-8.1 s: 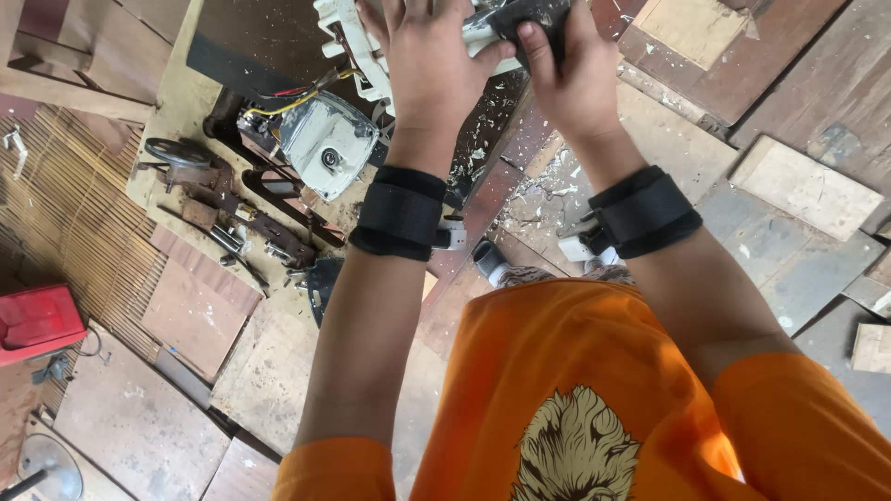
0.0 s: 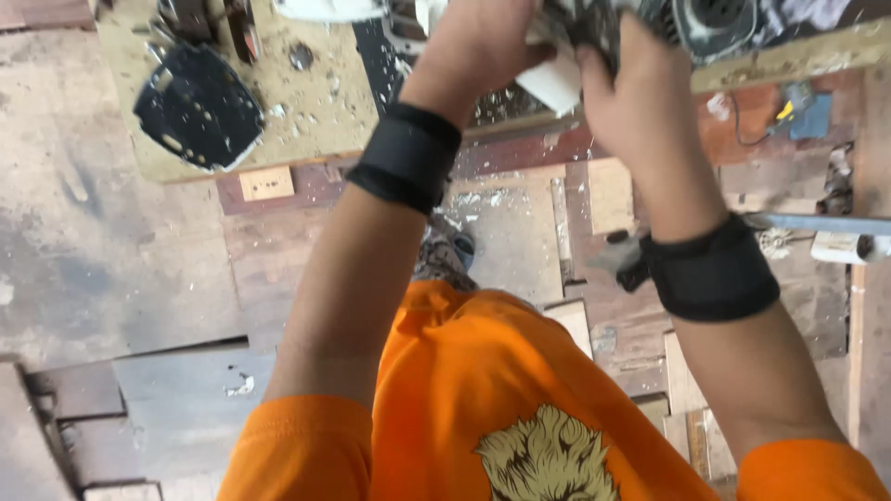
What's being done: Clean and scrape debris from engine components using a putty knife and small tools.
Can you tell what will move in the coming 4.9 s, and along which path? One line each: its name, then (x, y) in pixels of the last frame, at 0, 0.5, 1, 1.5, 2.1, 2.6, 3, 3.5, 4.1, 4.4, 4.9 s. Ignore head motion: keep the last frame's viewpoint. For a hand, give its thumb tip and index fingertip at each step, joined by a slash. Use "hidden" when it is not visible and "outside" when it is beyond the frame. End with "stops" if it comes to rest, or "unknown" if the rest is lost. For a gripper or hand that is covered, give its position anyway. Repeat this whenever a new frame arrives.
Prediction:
putty knife with wooden handle: (599, 39) (604, 61) (592, 52) (588, 55) (586, 54) (585, 45) (592, 41) (598, 37) (605, 40) (684, 41) outside
right hand: (584, 52)/(600, 34) (578, 69)/(588, 51) (573, 62)/(586, 57) (568, 59)/(578, 45) (564, 64)/(575, 47) (563, 58)/(567, 43) (566, 48)/(570, 50) (575, 43)/(587, 34) (578, 44)/(575, 48) (661, 37)/(669, 29) outside

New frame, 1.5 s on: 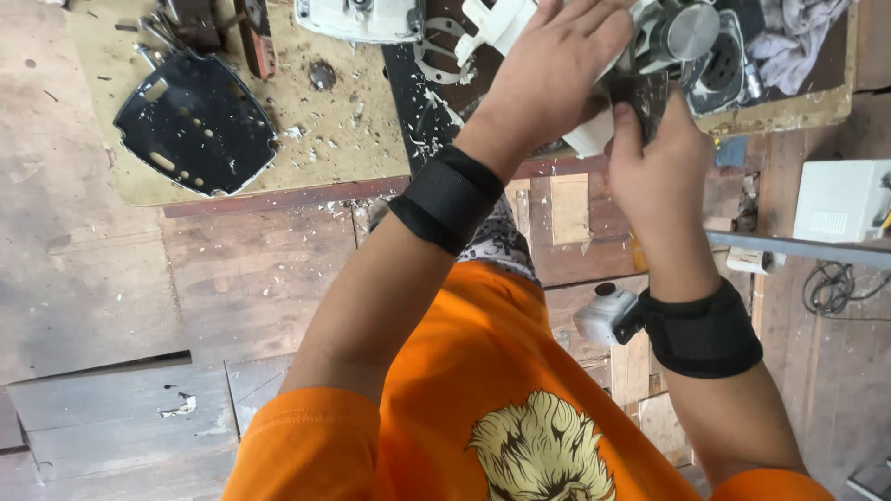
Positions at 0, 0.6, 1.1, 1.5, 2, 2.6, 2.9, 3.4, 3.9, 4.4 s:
putty knife with wooden handle: (643, 100) (642, 99) (645, 92) (654, 90) (657, 85) (662, 89) (740, 105) (820, 20) (782, 8) (780, 11)
small gray sandpaper piece: hidden hidden hidden hidden hidden hidden hidden (644, 127) (618, 95) (606, 83)
left hand: (601, 92)/(625, 23) (600, 96)/(625, 30) (592, 109)/(634, 24) (594, 105)/(640, 28) (599, 98)/(642, 19) (595, 108)/(655, 28) (608, 115)/(680, 15) (657, 145)/(643, 132) (639, 103)/(619, 108) (619, 95)/(605, 105)
right hand: (623, 102)/(634, 89) (619, 106)/(631, 90) (620, 100)/(625, 86) (629, 93)/(628, 94) (636, 89)/(646, 80) (639, 89)/(631, 92) (724, 98)/(726, 90) (804, 26)/outside (767, 22)/outside (766, 26)/outside

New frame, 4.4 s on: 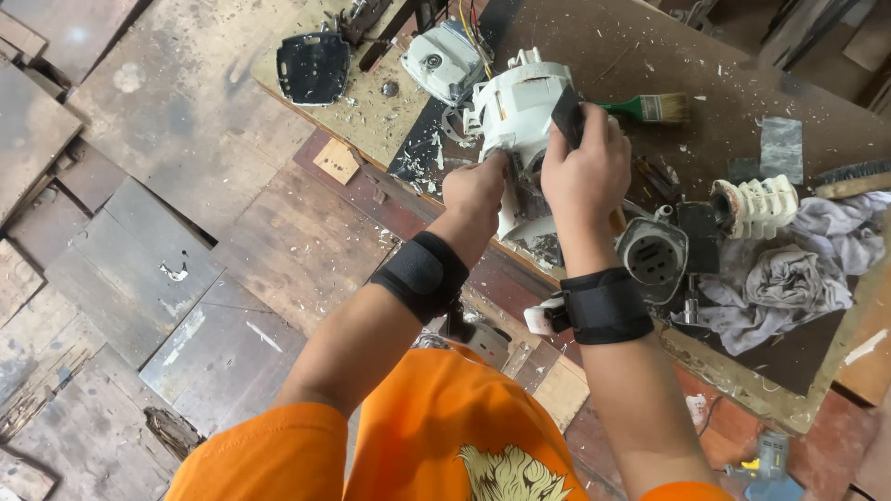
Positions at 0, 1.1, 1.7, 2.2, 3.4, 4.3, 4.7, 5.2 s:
putty knife with wooden handle: (568, 117) (573, 120) (610, 137) (523, 208) (508, 186) (506, 183) (504, 183) (507, 190)
left hand: (503, 154)/(505, 169) (507, 155)/(507, 170) (496, 151)/(497, 171) (490, 203)/(482, 121) (482, 210)/(500, 140) (480, 206)/(500, 149) stops
right hand: (558, 120)/(577, 112) (561, 122)/(583, 113) (599, 141)/(619, 126) (529, 236)/(535, 196) (493, 214)/(516, 187) (489, 210)/(514, 182) (485, 212)/(514, 182) (483, 216)/(514, 187)

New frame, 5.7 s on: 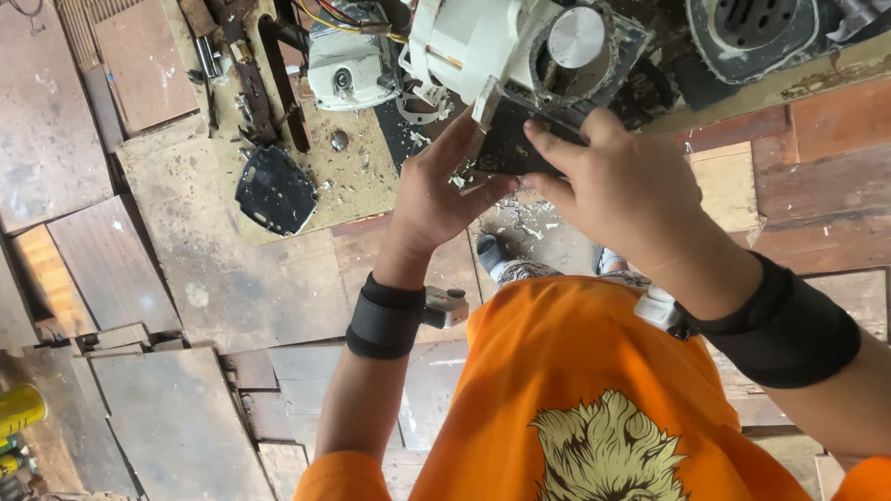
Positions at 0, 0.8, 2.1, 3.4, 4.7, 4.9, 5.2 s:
putty knife with wooden handle: (518, 141) (521, 136) (511, 132) (512, 135) (648, 22) (571, 56) (543, 44)
left hand: (514, 188)/(472, 106) (516, 179)/(475, 105) (509, 172)/(469, 101) (509, 176)/(465, 102) (475, 131)/(468, 117) (477, 133)/(467, 118) (477, 139)/(468, 132)
right hand: (530, 189)/(529, 130) (529, 186)/(525, 126) (526, 178)/(523, 119) (521, 178)/(524, 120) (607, 78)/outside (585, 66)/(608, 6) (561, 50)/outside

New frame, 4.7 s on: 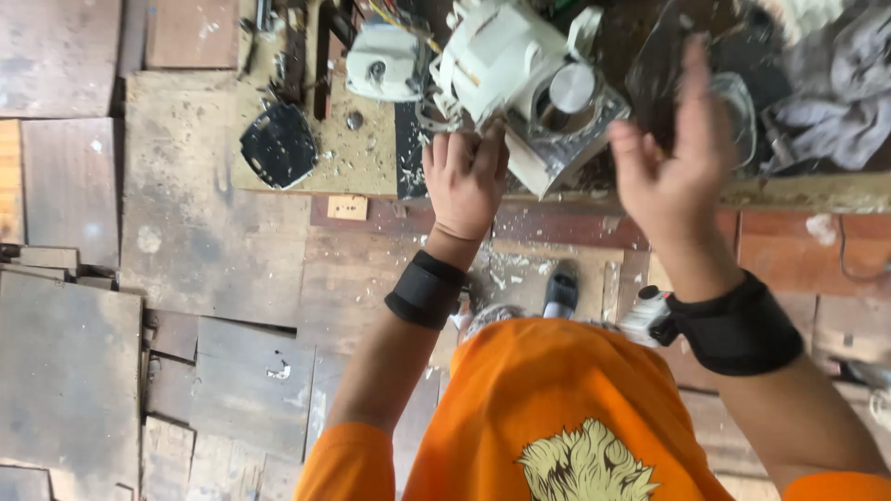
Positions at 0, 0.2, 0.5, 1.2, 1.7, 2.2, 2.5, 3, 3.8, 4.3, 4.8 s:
putty knife with wooden handle: (660, 77) (598, 84) (579, 71) (546, 42) (541, 39) (538, 40) (538, 42) (532, 47) (541, 42) (538, 39) (536, 48)
left hand: (502, 138)/(500, 123) (503, 140)/(500, 124) (501, 145)/(496, 137) (505, 146)/(500, 136) (512, 148)/(501, 134) (506, 152)/(499, 141) (510, 145)/(506, 142) (502, 154)/(497, 149) (496, 150)/(493, 129) (502, 163)/(490, 164) (499, 147)/(493, 144)
right hand: (620, 113)/(682, 52) (606, 99)/(635, 51) (591, 83)/(610, 37) (557, 61)/(566, 21) (553, 57)/(557, 20) (549, 60)/(554, 25) (552, 61)/(555, 25) (545, 62)/(552, 31) (549, 57)/(558, 37) (550, 55)/(555, 38) (546, 61)/(554, 42)

